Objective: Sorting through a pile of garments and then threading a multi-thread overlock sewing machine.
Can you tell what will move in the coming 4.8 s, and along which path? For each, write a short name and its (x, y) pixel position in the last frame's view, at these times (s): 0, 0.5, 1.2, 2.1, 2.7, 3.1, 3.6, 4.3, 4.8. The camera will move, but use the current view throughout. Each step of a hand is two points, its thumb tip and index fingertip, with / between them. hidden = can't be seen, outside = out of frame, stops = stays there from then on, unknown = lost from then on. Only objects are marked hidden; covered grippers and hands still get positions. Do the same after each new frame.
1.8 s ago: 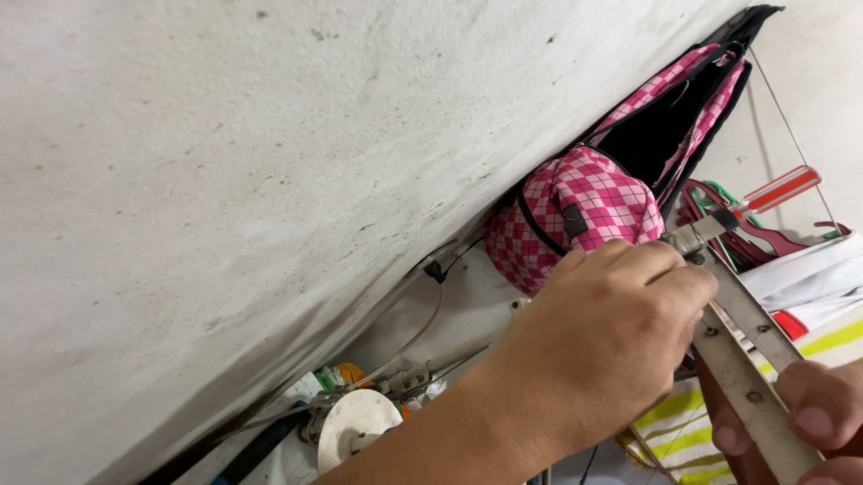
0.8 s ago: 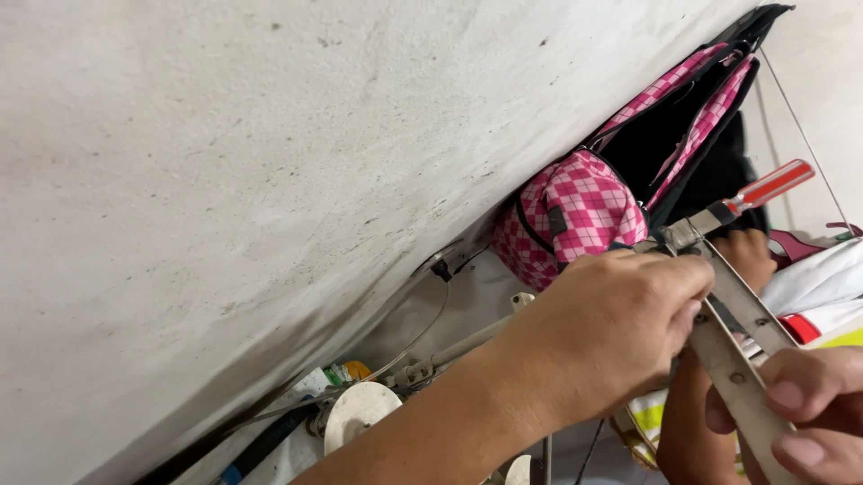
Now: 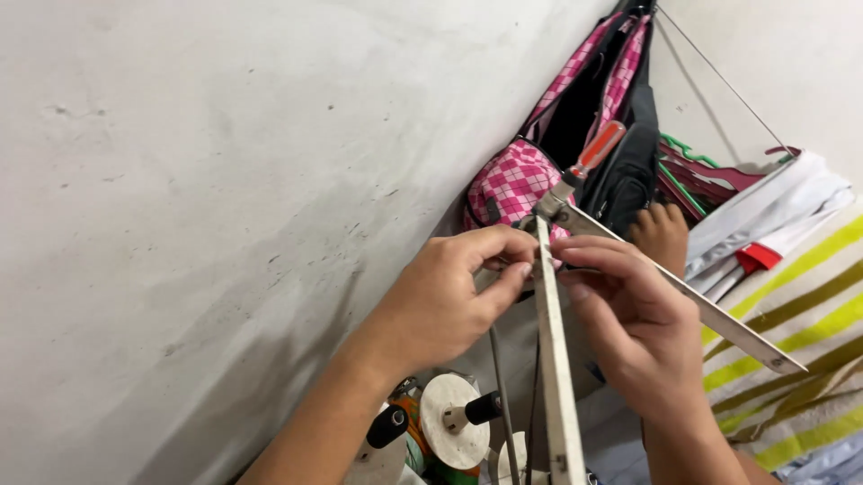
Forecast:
thin black sewing thread: (533, 265) (543, 264) (515, 252) (513, 264) (512, 258) (518, 258) (530, 254) (532, 253) (524, 246)
left hand: (528, 269)/(544, 268) (536, 269)/(550, 270) (507, 260)/(518, 266) (506, 267)/(495, 276) (503, 262)/(493, 273) (512, 264)/(512, 272) (525, 260)/(535, 266) (526, 256)/(540, 256) (517, 250)/(528, 250)
right hand: (576, 284)/(565, 260) (562, 287)/(561, 270) (543, 286)/(561, 258) (569, 287)/(575, 258) (559, 282)/(560, 255) (550, 280)/(546, 263) (542, 278)/(545, 265) (540, 273)/(544, 260) (549, 267)/(546, 259)

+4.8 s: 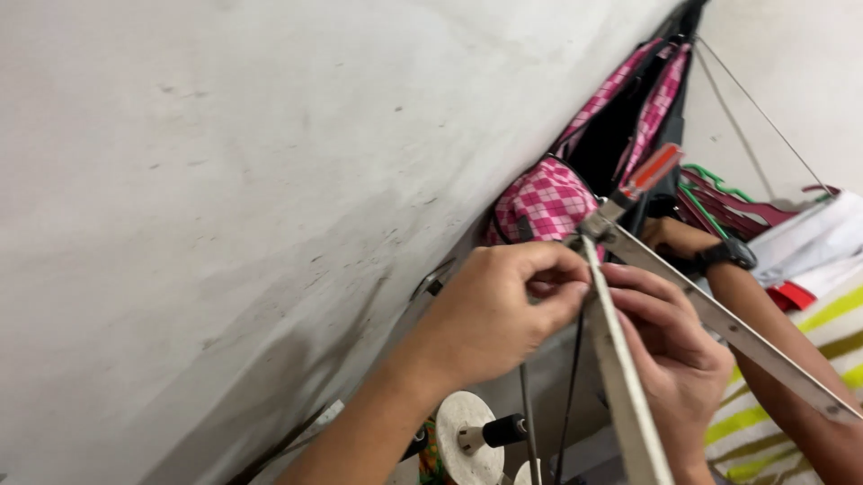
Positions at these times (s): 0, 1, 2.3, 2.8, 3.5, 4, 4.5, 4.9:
thin black sewing thread: (589, 286) (569, 282) (581, 299) (547, 309) (519, 315) (516, 317) (523, 320) (562, 323)
left hand: (583, 290)/(591, 290) (561, 288)/(570, 289) (572, 291)/(575, 289) (538, 290)/(547, 288) (513, 294)/(524, 288) (512, 301)/(523, 293) (519, 305)/(526, 295) (560, 316)/(559, 304)
right hand: (608, 309)/(605, 299) (608, 293)/(611, 286) (636, 311)/(639, 299) (639, 316)/(654, 300) (642, 318)/(652, 308) (646, 324)/(654, 307) (645, 326)/(660, 305) (633, 325)/(644, 306)

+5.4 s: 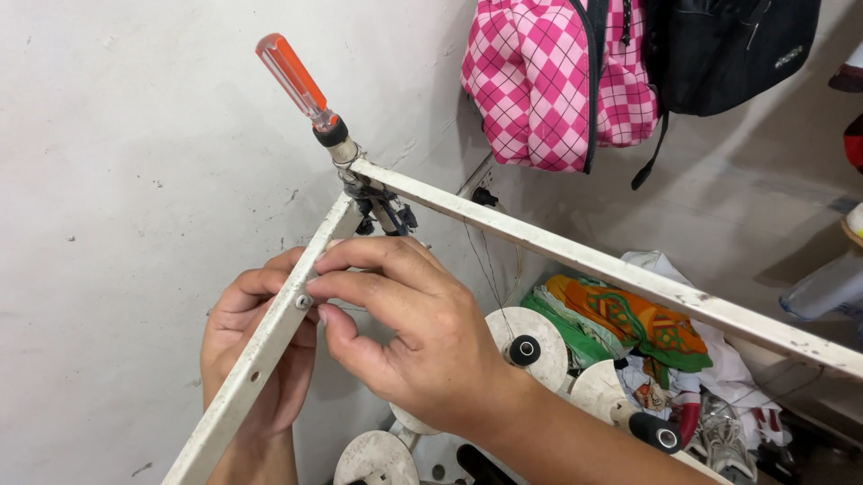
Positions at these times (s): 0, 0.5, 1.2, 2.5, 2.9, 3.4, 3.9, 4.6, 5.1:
thin black sewing thread: (314, 304) (312, 304) (328, 409) (284, 322) (248, 308) (239, 307) (250, 294) (253, 292) (256, 291)
left hand: (291, 305)/(295, 288) (271, 301)/(279, 293) (320, 400)/(333, 397) (278, 335)/(293, 320) (239, 317)/(261, 306) (230, 311)/(256, 306) (245, 298)/(266, 300) (245, 298)/(269, 295) (250, 297)/(271, 295)
right hand: (328, 305)/(312, 286) (327, 303)/(313, 283) (333, 427)/(329, 396) (268, 329)/(239, 307) (292, 310)/(269, 296) (297, 312)/(287, 272) (305, 311)/(291, 266) (299, 321)/(296, 263) (310, 312)/(302, 265)

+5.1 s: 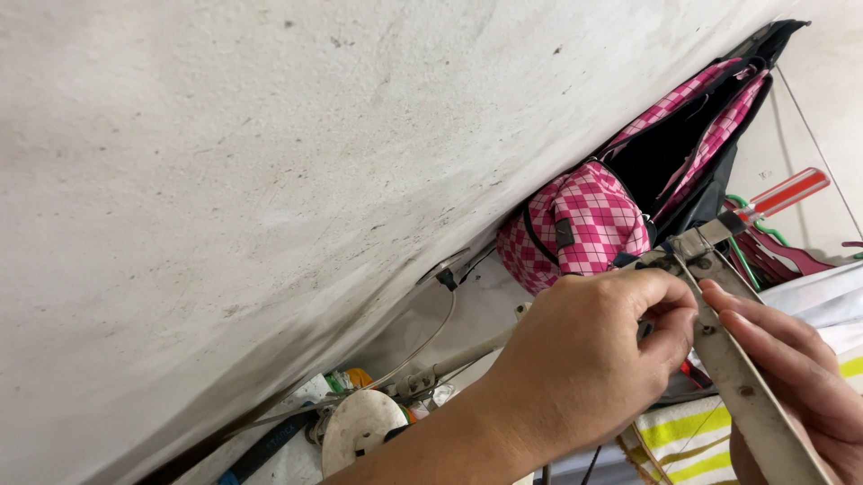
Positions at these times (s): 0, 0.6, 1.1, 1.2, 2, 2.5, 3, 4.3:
thin black sewing thread: (696, 314) (728, 330) (736, 350) (747, 358) outside outside outside outside
left hand: (690, 315)/(687, 324) (727, 341)/(733, 328) (739, 353)/(755, 344) (745, 358)/(757, 349) outside outside outside outside
right hand: (738, 372)/(722, 317) (745, 378)/(737, 308) (732, 368)/(750, 347) (744, 369)/(762, 357) outside outside outside outside

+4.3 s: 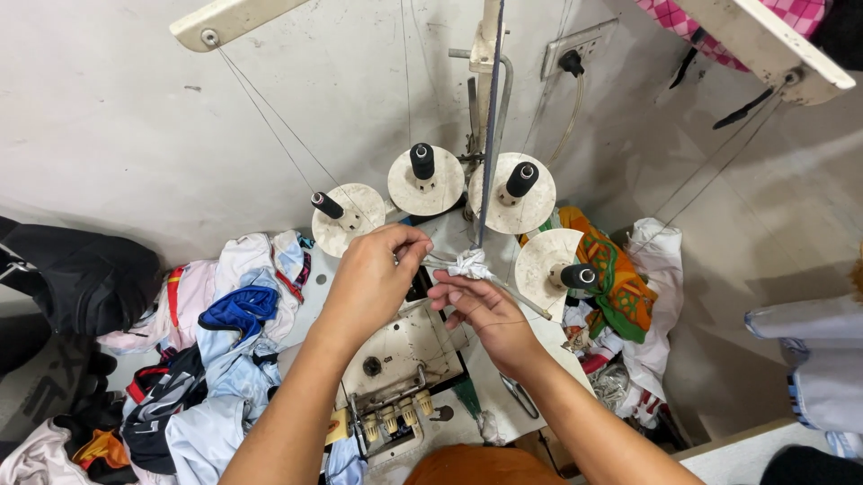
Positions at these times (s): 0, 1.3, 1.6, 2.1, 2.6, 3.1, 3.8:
thin black sewing thread: (433, 263) (418, 302) (415, 323) (394, 389) (365, 398) (345, 416) (371, 478)
left hand: (424, 245)/(430, 244) (406, 293)/(410, 288) (407, 319)/(412, 316) (352, 381)/(362, 380) (345, 417)/(353, 420) (319, 427)/(328, 428) outside
right hand: (453, 295)/(436, 275) (423, 302)/(417, 305) (416, 323)/(412, 325) (459, 420)/(463, 421) (386, 385)/(394, 387) (369, 419)/(380, 424) (403, 459)/(398, 467)

